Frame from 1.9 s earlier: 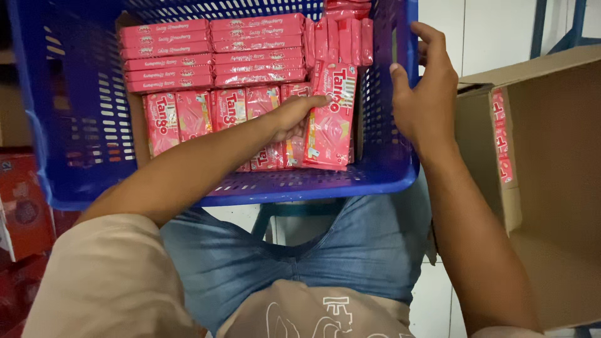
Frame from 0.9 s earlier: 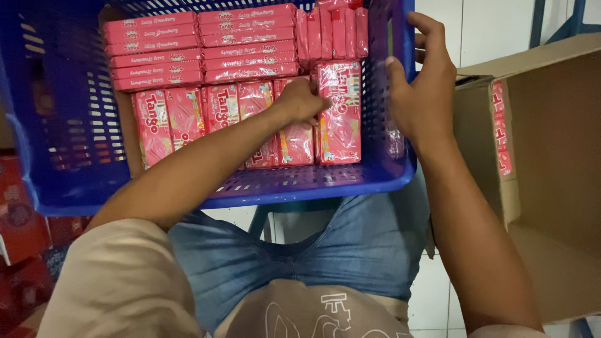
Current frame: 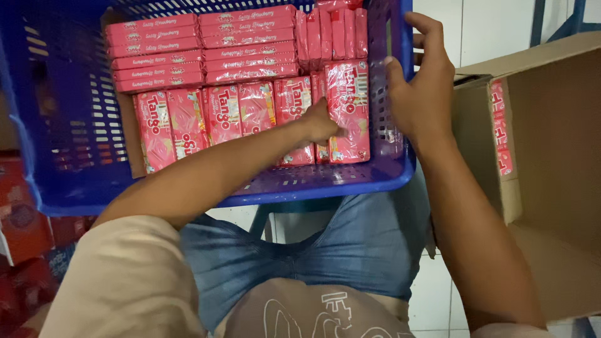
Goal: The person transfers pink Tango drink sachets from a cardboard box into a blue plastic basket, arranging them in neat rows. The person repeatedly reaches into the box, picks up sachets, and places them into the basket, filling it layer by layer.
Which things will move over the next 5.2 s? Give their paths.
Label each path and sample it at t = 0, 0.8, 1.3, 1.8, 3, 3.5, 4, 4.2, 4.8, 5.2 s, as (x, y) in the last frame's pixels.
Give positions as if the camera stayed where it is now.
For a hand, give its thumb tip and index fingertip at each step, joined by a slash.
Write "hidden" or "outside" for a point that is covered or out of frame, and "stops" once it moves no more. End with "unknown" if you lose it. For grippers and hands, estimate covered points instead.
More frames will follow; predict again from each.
pink Tango packet stack: (347, 112) (332, 113) (331, 113) (333, 113) (334, 102) (333, 104) (334, 102) (334, 117) stops
pink Tango packet stack: (504, 161) (504, 161) (504, 161) (504, 161) (504, 161) (504, 161) (504, 161) (504, 161) (480, 166) (483, 167)
left hand: (348, 137)/(325, 104) (338, 140)/(312, 116) (338, 138)/(308, 111) (341, 139)/(316, 118) (368, 140)/(371, 130) (361, 110)/(385, 126) (373, 150)/(378, 125) (364, 144)/(354, 138) (472, 230)/(536, 219) (483, 227)/(539, 221)
right hand: (392, 66)/(406, 22) (392, 68)/(406, 27) (393, 68)/(406, 26) (395, 69)/(407, 27) (394, 70)/(409, 29) (397, 70)/(412, 28) (405, 69)/(425, 23) (499, 79)/(526, 44) (469, 170)/(462, 177) (475, 167)/(486, 187)

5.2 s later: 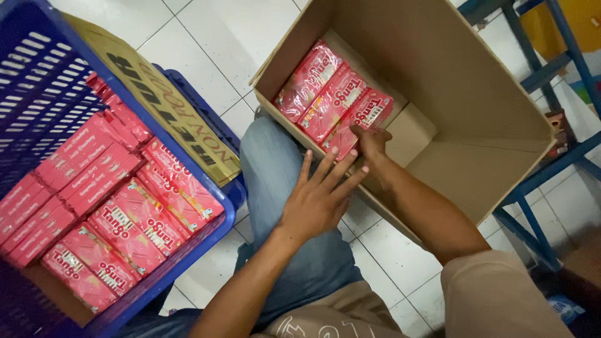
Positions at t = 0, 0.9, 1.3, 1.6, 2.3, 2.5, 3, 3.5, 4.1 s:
pink Tango packet stack: (358, 123) (146, 205) (72, 251) (129, 220) (169, 200) (169, 200) (164, 202) stops
left hand: (347, 198)/(370, 172) (96, 295)/(52, 230) (54, 277)/(44, 248) (125, 228)/(125, 233) (159, 210)/(165, 205) (160, 206)/(165, 208) (156, 204)/(153, 216) (160, 211)/(158, 217) (66, 148)/(64, 141)
right hand: (347, 129)/(375, 135) (157, 237)/(161, 170) (64, 241)/(53, 194) (154, 158)/(121, 138) (151, 158)/(127, 140) (153, 160)/(130, 139) (158, 161)/(133, 145) (155, 165)/(131, 147) (154, 163)/(130, 143)

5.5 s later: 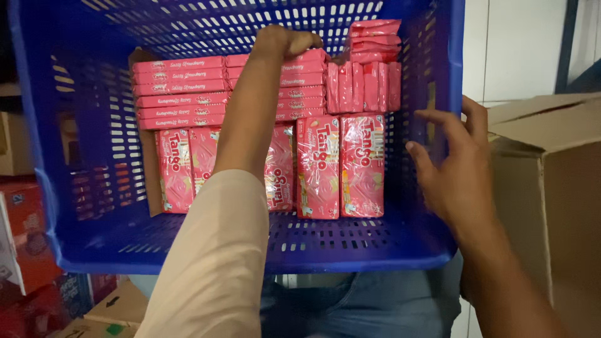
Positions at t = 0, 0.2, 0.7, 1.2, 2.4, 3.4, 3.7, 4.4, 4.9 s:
left hand: (324, 46)/(297, 46) (321, 47)/(296, 52) (323, 50)/(295, 50) (334, 63)/(314, 55) (308, 188)/(303, 196) (315, 201)/(304, 185) (325, 201)/(302, 173) (375, 204)/(383, 189) (380, 216)/(381, 194)

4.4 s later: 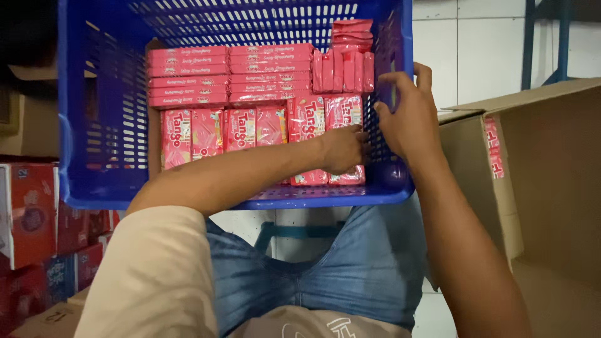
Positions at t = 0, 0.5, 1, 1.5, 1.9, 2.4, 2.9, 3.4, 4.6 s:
pink Tango packet stack: (496, 165) (496, 165) (496, 165) (464, 169) (472, 171) (561, 183) (525, 156) (227, 113) (265, 146)
left hand: (356, 178)/(363, 166) (360, 190)/(362, 172) (368, 172)/(371, 174) (483, 254)/(530, 248) (483, 252)/(525, 249) (491, 262)/(530, 256) (446, 190)/(421, 110) (228, 129)/(208, 126) (262, 142)/(252, 154)
right hand: (380, 111)/(382, 83) (380, 110)/(381, 85) (466, 109)/(483, 82) (457, 181)/(450, 186) (470, 171)/(476, 194) (565, 188)/(546, 188) (530, 206)/(520, 169) (354, 119)/(372, 82) (380, 107)/(387, 73)

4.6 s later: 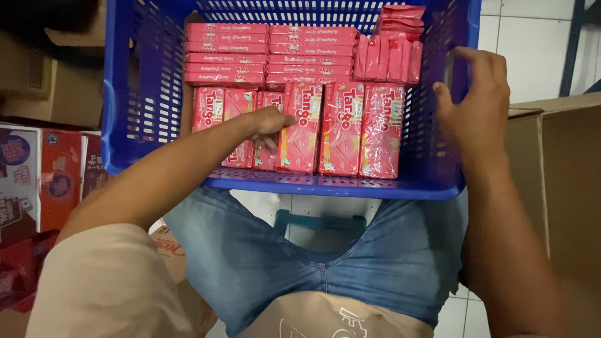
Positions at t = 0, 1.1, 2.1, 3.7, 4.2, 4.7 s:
left hand: (299, 123)/(286, 135) (316, 101)/(294, 77) (342, 112)/(339, 81) (306, 130)/(279, 135) (367, 252)/(362, 235) (476, 275)/(487, 263)
right hand: (441, 93)/(456, 57) (442, 89)/(452, 60) (445, 90)/(453, 61) (355, 114)/(383, 99) (394, 328)/(394, 320) outside

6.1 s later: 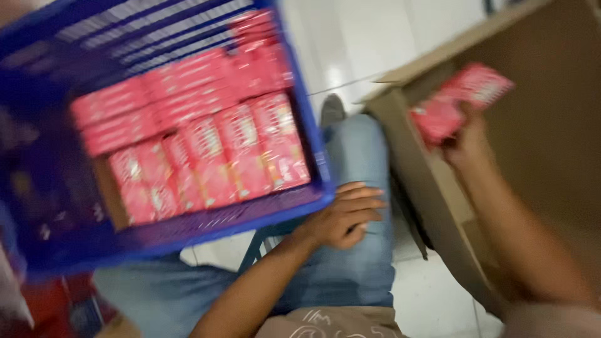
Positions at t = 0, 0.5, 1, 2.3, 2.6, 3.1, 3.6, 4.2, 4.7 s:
pink Tango packet stack: (460, 103) (352, 116) (146, 176) (173, 176) (177, 176) (163, 184) (192, 168) (191, 170) (179, 176)
left hand: (364, 226)/(381, 225) (249, 301)/(257, 289) (89, 275)/(92, 257) (154, 186)/(145, 170) (166, 189)/(151, 163) (155, 202)/(157, 202) (179, 183)/(174, 175) (177, 174)/(172, 170) (159, 189)/(161, 173)
right hand: (455, 106)/(453, 102) (365, 102)/(362, 82) (135, 189)/(162, 180) (200, 188)/(174, 153) (208, 185)/(184, 151) (204, 188)/(180, 154) (208, 177)/(179, 148) stops

